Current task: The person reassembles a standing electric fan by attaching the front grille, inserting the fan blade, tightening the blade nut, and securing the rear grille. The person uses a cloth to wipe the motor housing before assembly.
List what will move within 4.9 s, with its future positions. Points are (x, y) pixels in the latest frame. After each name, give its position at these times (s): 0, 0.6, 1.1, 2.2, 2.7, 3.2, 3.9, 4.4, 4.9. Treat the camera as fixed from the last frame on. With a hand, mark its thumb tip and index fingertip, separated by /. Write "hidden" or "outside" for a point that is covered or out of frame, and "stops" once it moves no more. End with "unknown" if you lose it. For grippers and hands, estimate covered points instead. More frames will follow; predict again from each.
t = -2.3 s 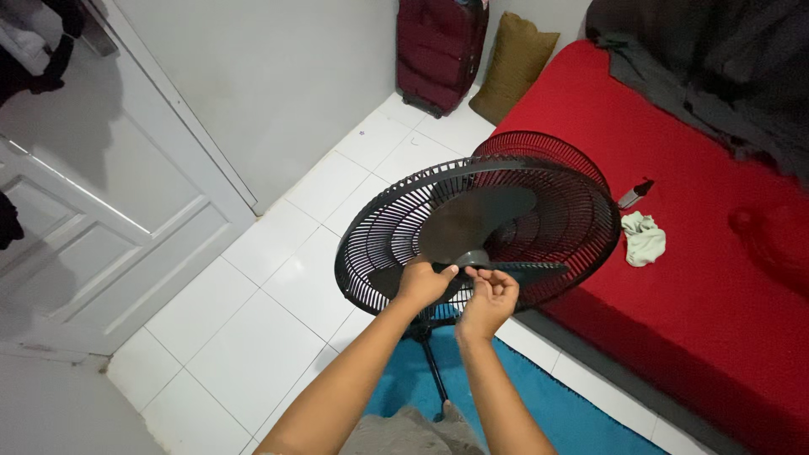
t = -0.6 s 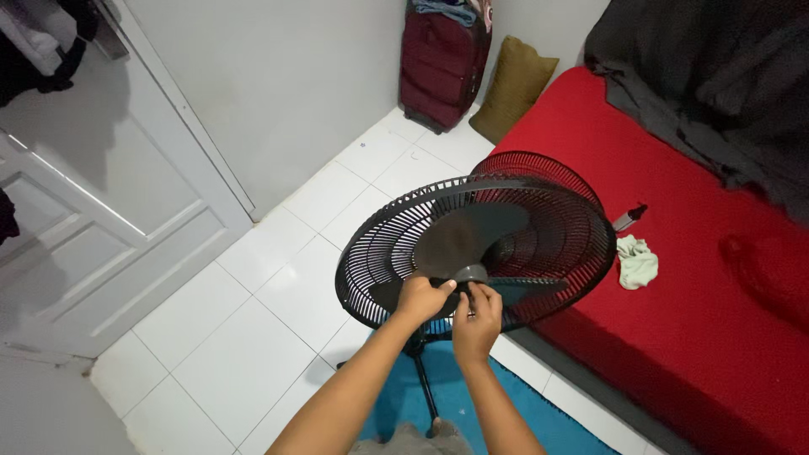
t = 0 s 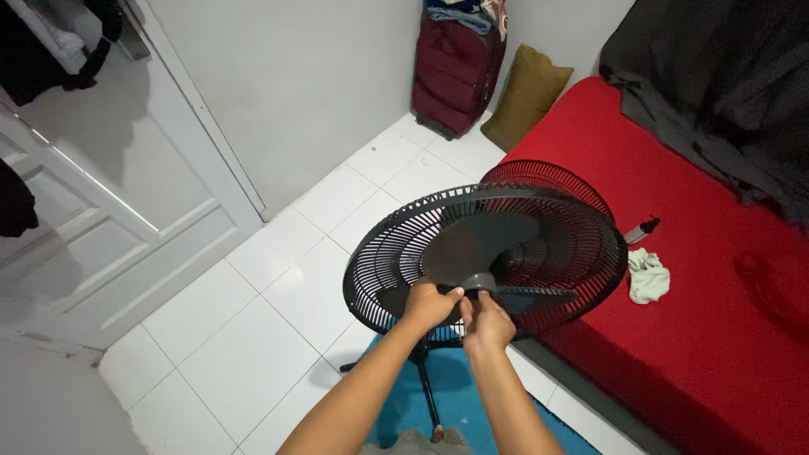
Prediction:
right hand: (483, 292)/(476, 296) (485, 298)/(477, 298) (466, 303)/(473, 294) (490, 297)/(479, 301) (471, 298)/(481, 293) (483, 295)/(471, 299) (484, 296)/(474, 298) (468, 303)/(478, 295) (477, 292)/(473, 296)

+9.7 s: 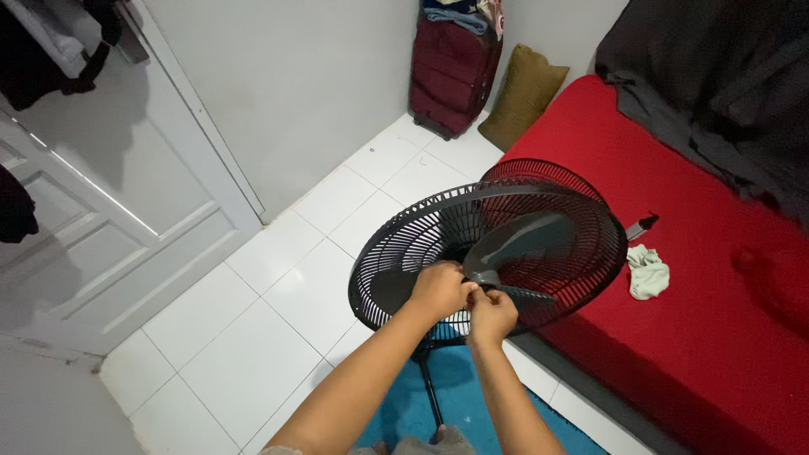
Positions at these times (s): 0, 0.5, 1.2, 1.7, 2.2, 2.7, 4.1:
black front fan grille: (542, 196) (542, 196) (542, 196) (542, 196) (542, 196) (542, 196) (563, 201)
black three-blade fan propeller: (484, 269) (486, 268) (486, 269) (466, 276) stops
black blade nut: (487, 289) (488, 288) (486, 291) (476, 289) (466, 287) stops
left hand: (476, 286)/(466, 281) (479, 286)/(469, 281) (478, 286)/(469, 261) (555, 298)/(528, 264) (686, 304)/(694, 258) (644, 264)/(634, 234) (593, 232)/(588, 227)
right hand: (477, 284)/(479, 293) (476, 285)/(484, 292) (484, 299)/(495, 287) (606, 314)/(622, 298) (739, 306)/(757, 281) (685, 269)/(692, 249) (604, 196)/(606, 204)

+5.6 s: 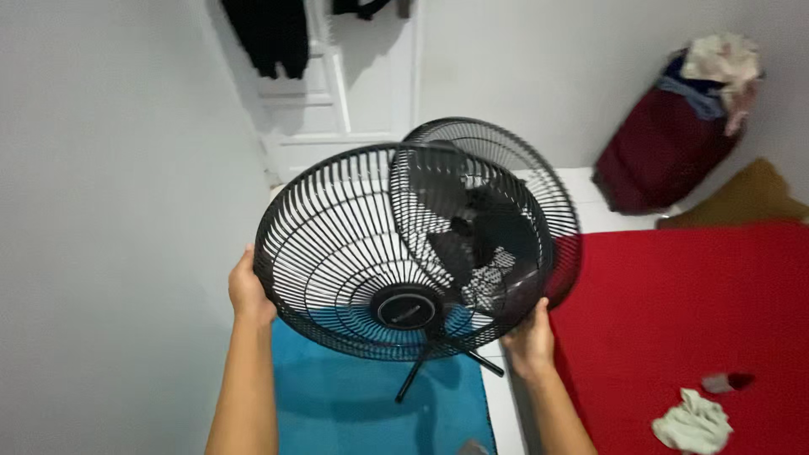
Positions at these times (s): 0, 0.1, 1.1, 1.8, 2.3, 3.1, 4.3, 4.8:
black front fan grille: (404, 259) (384, 271) (372, 316) (377, 322) (392, 321) (410, 312) (449, 265) (474, 253)
left hand: (250, 249)/(270, 243) (229, 253)/(247, 251) (288, 212)/(302, 215) (309, 213)/(324, 220) (309, 211)/(325, 216) (329, 196)/(340, 201) (369, 154)/(378, 168) (398, 141)/(402, 152)
right hand: (547, 299)/(517, 291) (524, 294)/(487, 294) (481, 302)/(463, 287) (497, 347)/(463, 329) (508, 350)/(473, 332) (518, 353)/(485, 332) (532, 330)/(496, 309) (541, 340)/(511, 324)

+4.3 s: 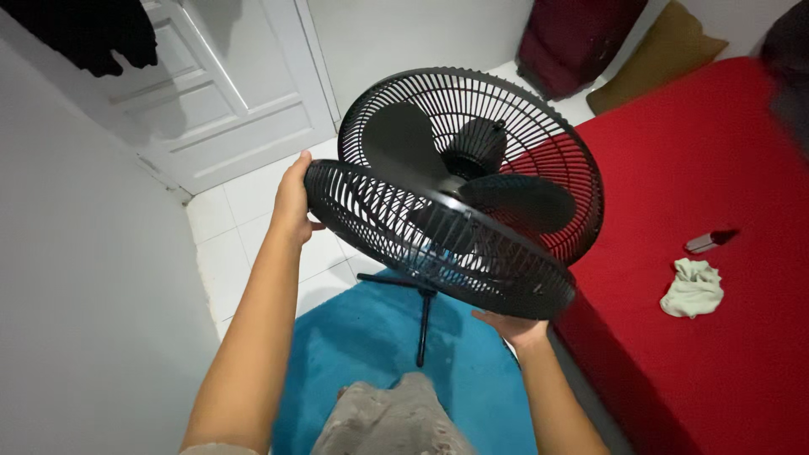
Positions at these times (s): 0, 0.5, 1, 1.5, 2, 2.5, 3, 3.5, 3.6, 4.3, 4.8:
black front fan grille: (437, 241) (457, 218) (463, 195) (468, 189) (468, 187) (463, 181) (455, 170) (454, 171) (453, 171) (449, 168) (447, 167)
left hand: (303, 151)/(319, 162) (332, 122)/(338, 130) (352, 103)/(354, 103) (360, 98)/(360, 99) (359, 99)/(357, 102) (358, 100)/(356, 103) (359, 101)/(357, 104) (361, 101)/(358, 105) (361, 101)/(358, 104) (371, 106)/(363, 86) (400, 122)/(370, 85)
right hand: (542, 277)/(496, 266) (551, 283)/(513, 273) (543, 266)/(519, 254) (553, 269)/(537, 250) (622, 261)/(599, 240) (621, 217)/(610, 216) (476, 137)/(545, 83) (483, 119)/(537, 87) (483, 115)/(536, 83) (446, 132)/(508, 65) (447, 133)/(509, 64)

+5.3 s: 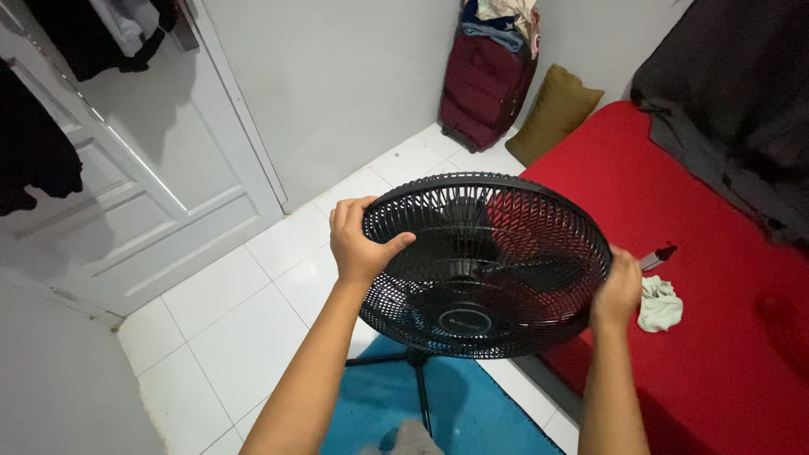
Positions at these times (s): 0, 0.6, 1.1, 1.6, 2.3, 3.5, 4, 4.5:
left hand: (419, 236)/(375, 202) (399, 235)/(368, 205) (318, 260)/(340, 258) (322, 261)/(343, 258) (330, 296)/(351, 284) (349, 320)/(361, 295) stops
right hand: (621, 248)/(608, 241) (632, 270)/(610, 266) (637, 275)/(613, 270) (629, 310)/(603, 296) (611, 323)/(592, 297) (507, 348)/(496, 325) (523, 345)/(512, 320) (587, 341)/(570, 308)

